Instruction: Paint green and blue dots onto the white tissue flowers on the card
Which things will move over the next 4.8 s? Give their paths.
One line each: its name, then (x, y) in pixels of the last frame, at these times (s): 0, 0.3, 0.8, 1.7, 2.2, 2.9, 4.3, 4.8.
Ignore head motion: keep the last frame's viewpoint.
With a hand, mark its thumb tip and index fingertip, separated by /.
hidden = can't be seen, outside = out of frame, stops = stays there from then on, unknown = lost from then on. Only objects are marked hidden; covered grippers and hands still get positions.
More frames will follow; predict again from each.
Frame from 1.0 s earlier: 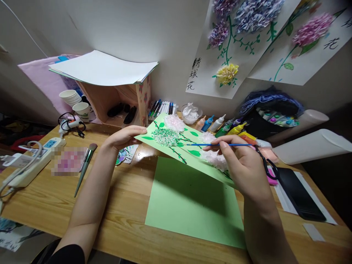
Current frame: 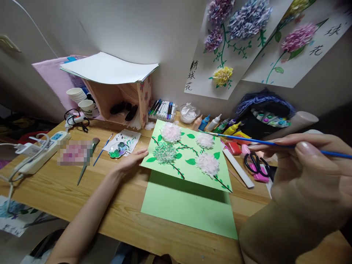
green card with tissue flowers: (187, 155) (181, 162) (179, 164) stops
thin blue paintbrush: (278, 144) (256, 142) (154, 158) (119, 155) (115, 156) (114, 158) (116, 164) (116, 164)
left hand: (152, 153)/(156, 153) (150, 166)/(150, 172) (114, 158)/(105, 148) (98, 155)/(105, 156) stops
right hand: (292, 145)/(282, 144) (260, 139)/(249, 141) (154, 160)/(150, 160) (120, 167)/(114, 162) (115, 170)/(111, 165) (113, 173)/(114, 166) (228, 163)/(222, 161) (212, 159)/(214, 162)

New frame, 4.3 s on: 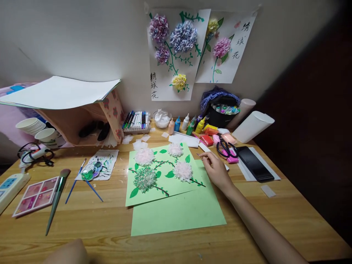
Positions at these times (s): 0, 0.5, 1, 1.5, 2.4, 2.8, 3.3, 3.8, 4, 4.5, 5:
green card with tissue flowers: (162, 172) (162, 171) (170, 167) (173, 165) (157, 167) (156, 164) (161, 158) (164, 160) stops
thin blue paintbrush: (94, 191) (94, 191) (94, 191) (94, 191) (94, 191) (94, 191) (94, 191) (94, 191) (88, 196) (96, 186) (113, 156)
right hand: (203, 158)/(199, 157) (190, 158)/(194, 159) (194, 142)/(194, 143) (175, 125)/(176, 125) (205, 167)/(200, 171) (208, 166)/(200, 165) (207, 166)/(201, 163) (132, 196)/(135, 200) (95, 201)/(102, 195) (106, 189)/(108, 190) (120, 164)/(126, 168)

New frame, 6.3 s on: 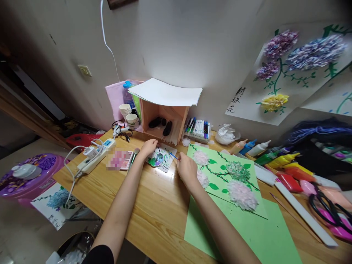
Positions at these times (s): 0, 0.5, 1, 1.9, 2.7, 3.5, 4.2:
thin blue paintbrush: (174, 156) (174, 160) (175, 157) (172, 169) (169, 164) (177, 176) (177, 176)
small flower-shaped paint palette: (156, 158) (156, 158) (156, 158) (154, 160) (156, 151) (214, 177) (198, 193)
blue paint squeeze bottle: (247, 147) (247, 147) (247, 147) (247, 147) (247, 147) (248, 144) (265, 146)
left hand: (160, 143)/(158, 143) (161, 143)/(159, 144) (161, 143)/(159, 144) (153, 154)/(155, 154) (152, 144)/(150, 146) (212, 171)/(200, 170) (195, 185)/(188, 184)
right hand: (180, 159)/(178, 160) (183, 166)/(179, 167) (180, 162)/(180, 165) (179, 179)/(179, 181) (172, 175)/(171, 168) (251, 148)/(253, 147) (260, 148)/(264, 143)

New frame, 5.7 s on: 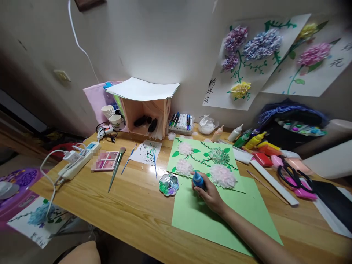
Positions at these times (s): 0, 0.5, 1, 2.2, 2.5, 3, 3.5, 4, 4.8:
small flower-shaped paint palette: (169, 184) (169, 184) (169, 184) (169, 185) (168, 185) (159, 171) (159, 175) stops
blue paint squeeze bottle: (199, 180) (195, 185) (189, 172) (196, 157) (206, 150) (190, 155) (165, 155) stops
right hand: (194, 186)/(190, 174) (189, 190)/(191, 180) (182, 181)/(186, 171) (193, 161)/(192, 151) (203, 153)/(201, 145) (185, 159)/(187, 151) (163, 162)/(166, 156) (161, 162)/(169, 157) (159, 162)/(163, 155)

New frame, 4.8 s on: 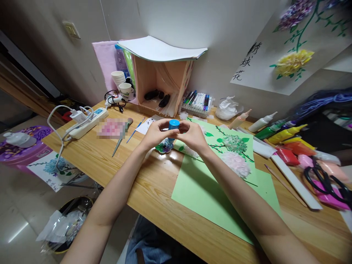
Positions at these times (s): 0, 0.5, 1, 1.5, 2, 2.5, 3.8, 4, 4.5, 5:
blue paint squeeze bottle: (173, 128) (173, 131) (174, 131) (173, 131) (173, 132) (173, 131) (174, 132) (173, 132) (174, 131) (185, 123)
left hand: (182, 133)/(176, 126) (185, 136)/(181, 126) (187, 136)/(183, 128) (186, 136)/(182, 127) (186, 136)/(182, 129) (185, 136)/(182, 129) (185, 138)/(182, 129) (185, 138)/(182, 130) (185, 135)/(183, 125) (160, 109)/(170, 119)
right hand: (167, 135)/(172, 129) (174, 136)/(168, 134) (169, 136)/(169, 135) (170, 135)/(168, 135) (169, 136)/(167, 135) (169, 136)/(167, 134) (171, 137)/(168, 133) (169, 137)/(168, 133) (170, 136)/(170, 131) (180, 121)/(184, 122)

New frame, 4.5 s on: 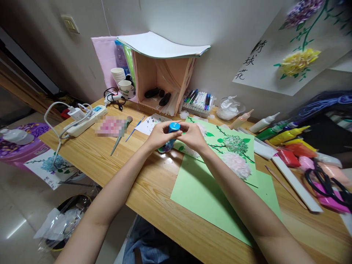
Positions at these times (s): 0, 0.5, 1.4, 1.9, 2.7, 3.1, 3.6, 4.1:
blue paint squeeze bottle: (174, 130) (186, 122) (178, 125) (169, 121) (166, 131) (170, 129) stops
left hand: (185, 135)/(183, 124) (160, 107)/(171, 117) (184, 131)/(182, 116) (171, 117)/(171, 119) (166, 115)/(171, 121) (173, 122)/(173, 124) (173, 117)/(174, 118) (178, 123)/(177, 125)
right hand: (170, 135)/(170, 130) (181, 120)/(185, 121) (178, 118)/(178, 119) (169, 128)/(170, 127) (165, 131)/(162, 133) (164, 134)/(165, 131) (165, 130)/(169, 131) (164, 136)/(165, 129)

